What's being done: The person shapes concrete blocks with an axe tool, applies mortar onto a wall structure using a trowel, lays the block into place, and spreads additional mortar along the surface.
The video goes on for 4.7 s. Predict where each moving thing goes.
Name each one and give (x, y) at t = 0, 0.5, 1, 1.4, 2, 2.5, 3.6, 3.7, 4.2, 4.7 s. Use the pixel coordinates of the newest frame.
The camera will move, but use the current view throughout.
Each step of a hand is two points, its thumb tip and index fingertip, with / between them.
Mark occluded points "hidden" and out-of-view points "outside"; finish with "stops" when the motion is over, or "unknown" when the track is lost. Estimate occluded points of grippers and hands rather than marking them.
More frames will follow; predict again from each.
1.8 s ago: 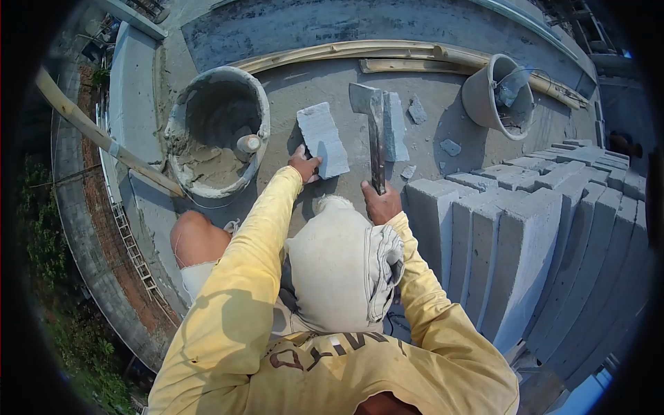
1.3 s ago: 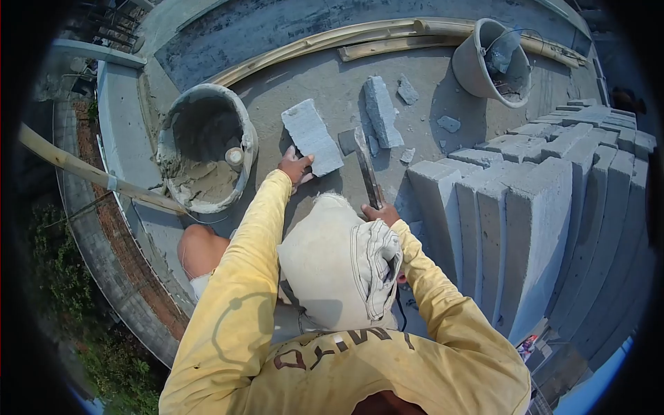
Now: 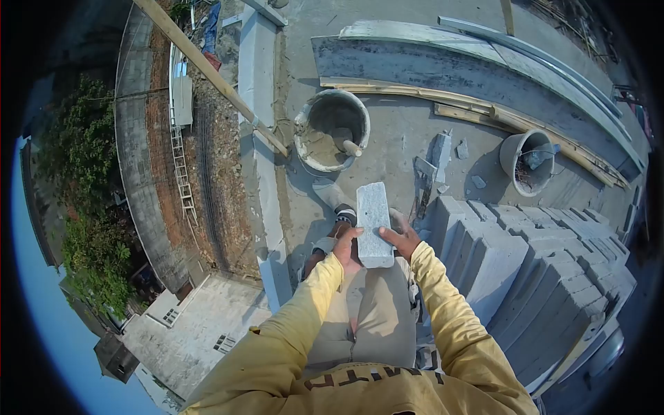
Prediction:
cut light-gray concrete block: (375, 224) (295, 190) (272, 165) (274, 176) (281, 175) (277, 175) (289, 152) (289, 157) (289, 162) (283, 111)
wooden-handled trowel: (348, 144) (348, 144) (348, 144) (347, 144) (356, 134) (350, 121) (319, 20) (306, 5) outside (364, 95)
left hand: (361, 228)/(381, 225) (268, 205)/(299, 202) (246, 182)/(270, 181) (251, 190)/(270, 191) (263, 188)/(276, 191) (258, 186)/(269, 191) (280, 161)/(278, 169) (280, 165)/(278, 176) (280, 171)/(278, 181) (273, 118)/(271, 128)
right hand: (384, 230)/(390, 213) (309, 192)/(313, 186) (316, 155)/(327, 159) (347, 151)/(362, 143) (342, 151)/(349, 149) (341, 120)/(341, 126) (313, 23)/(322, 19) (299, 10)/(310, 4) (285, 4)/outside (373, 95)/(376, 90)

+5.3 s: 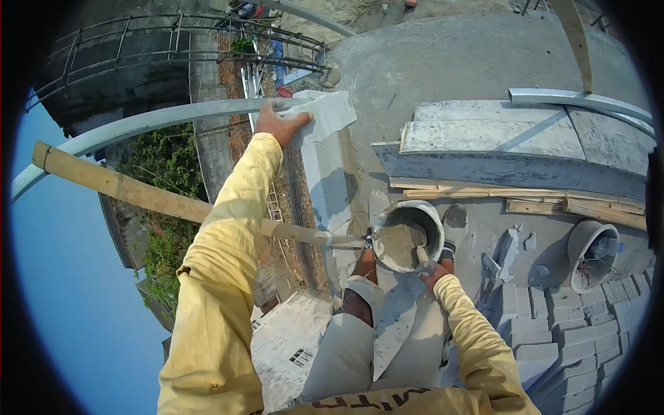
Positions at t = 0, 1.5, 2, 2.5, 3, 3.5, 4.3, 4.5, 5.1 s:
cut light-gray concrete block: (320, 117) (313, 82) stops
left hand: (307, 117)/(280, 106) (306, 74)/(294, 72) (309, 76)/(295, 75) (313, 80)/(295, 81) (311, 86)/(297, 87) (310, 87)/(299, 87) (311, 85)/(300, 84) (312, 85)/(301, 84) (311, 74)/(299, 74)
right hand: (422, 276)/(426, 266) (427, 281)/(436, 281) (426, 280)/(435, 276) (427, 276)/(432, 271) stops

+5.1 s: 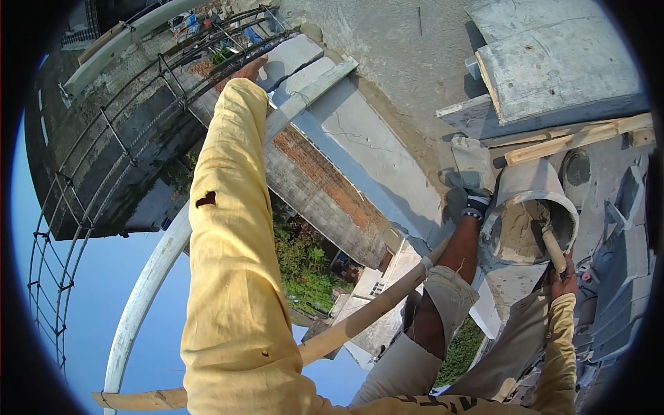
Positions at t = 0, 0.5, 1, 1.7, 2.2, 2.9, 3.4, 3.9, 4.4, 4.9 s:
cut light-gray concrete block: (289, 58) (289, 58) (289, 57) (301, 54) (273, 70) (273, 70) (277, 66) stops
left hand: (270, 57)/(260, 65) (279, 68)/(271, 76) (283, 67)/(276, 76) (281, 48)/(258, 58) (349, 135)/(345, 137) (257, 84)/(228, 92) (273, 74)/(247, 75) (271, 73)/(247, 73) (264, 88)/(263, 91) (264, 88)/(276, 92)
right hand: (557, 273)/(563, 259) (556, 273)/(562, 260) (556, 272)/(562, 259) (556, 272)/(563, 256) (546, 267)/(564, 257) (531, 265)/(550, 249) (528, 267)/(546, 259) (530, 267)/(548, 254) (530, 268)/(548, 258) (539, 264)/(552, 256)

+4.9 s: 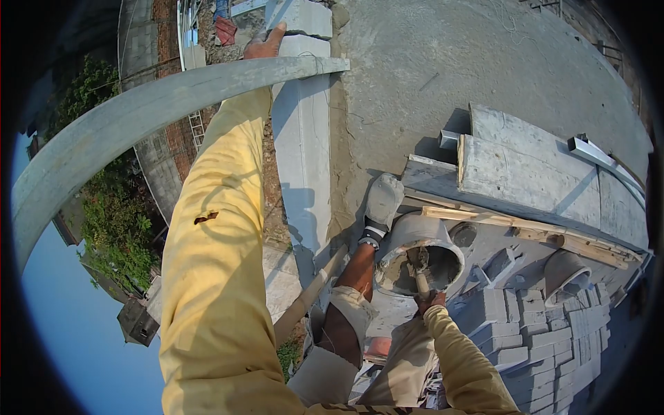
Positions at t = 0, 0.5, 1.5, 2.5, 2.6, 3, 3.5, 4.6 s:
wooden-handled trowel: (419, 271) (420, 272) (432, 277) (460, 309) (476, 301) (417, 92) (311, 42) (302, 20)
left hand: (283, 26)/(274, 38) (281, 29)/(271, 46) (257, 50)/(250, 59) (379, 358)/(371, 338) (380, 363)/(375, 346) (375, 351)/(369, 336) (371, 348)/(365, 332) (373, 346)/(368, 332)
right hand: (413, 297)/(424, 293) (416, 291)/(430, 289) (427, 290)/(420, 299) (454, 347)/(459, 335) (464, 345)/(468, 330) (435, 187)/(459, 156) (354, 103)/(371, 80) (360, 49)/(368, 27)

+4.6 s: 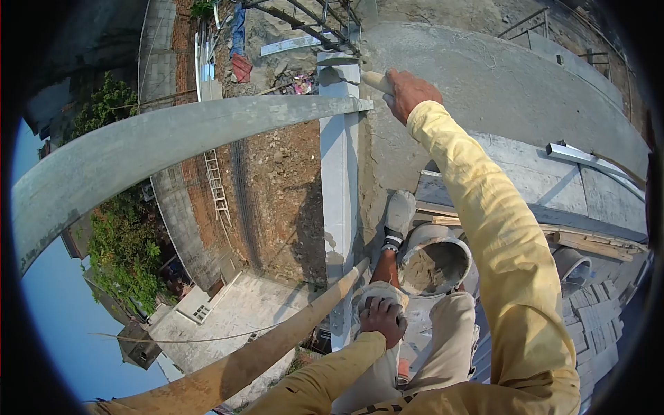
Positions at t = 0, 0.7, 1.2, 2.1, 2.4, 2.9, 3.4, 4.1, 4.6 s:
wooden-handled trowel: (359, 76) (366, 74) (365, 76) (373, 82) (378, 73) (478, 214) (467, 293) (450, 269) (426, 286)
left hand: (402, 320)/(397, 308) (403, 319)/(398, 308) (403, 320)/(397, 307) (403, 321)/(397, 308) (403, 321)/(398, 308) (408, 323)/(401, 307) (426, 342)/(415, 329) (430, 359)/(420, 350) (415, 361)/(411, 354)
right hand: (392, 96)/(395, 82) (390, 101)/(405, 92) (385, 84)/(400, 88) (395, 87)/(410, 95) (400, 82)/(412, 93) (491, 250)/(487, 258) (473, 311)/(481, 295) (452, 287)/(457, 274) (436, 299)/(442, 283)

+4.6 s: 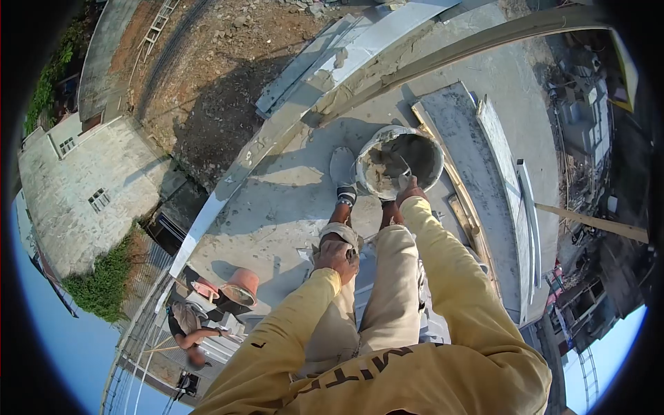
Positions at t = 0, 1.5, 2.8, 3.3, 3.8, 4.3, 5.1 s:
wooden-handled trowel: (405, 171) (386, 168) (404, 162) (409, 171) (449, 158) (490, 24) (431, 31)
mortar-caked bucket: (399, 164) (399, 164) (398, 162) (410, 160) (411, 143) (416, 136) (406, 129)
left hand: (356, 258)/(350, 247) (377, 261)/(366, 252) (354, 157)/(351, 160) (388, 157)/(372, 157) (377, 146)/(375, 151) (386, 133)/(382, 139) (380, 112)/(369, 115)
right hand: (403, 194)/(413, 182) (424, 237)/(426, 234) (392, 178)/(406, 173) (410, 187)/(417, 176) (456, 186)/(455, 177) (492, 58)/(498, 45) (441, 65)/(445, 43)

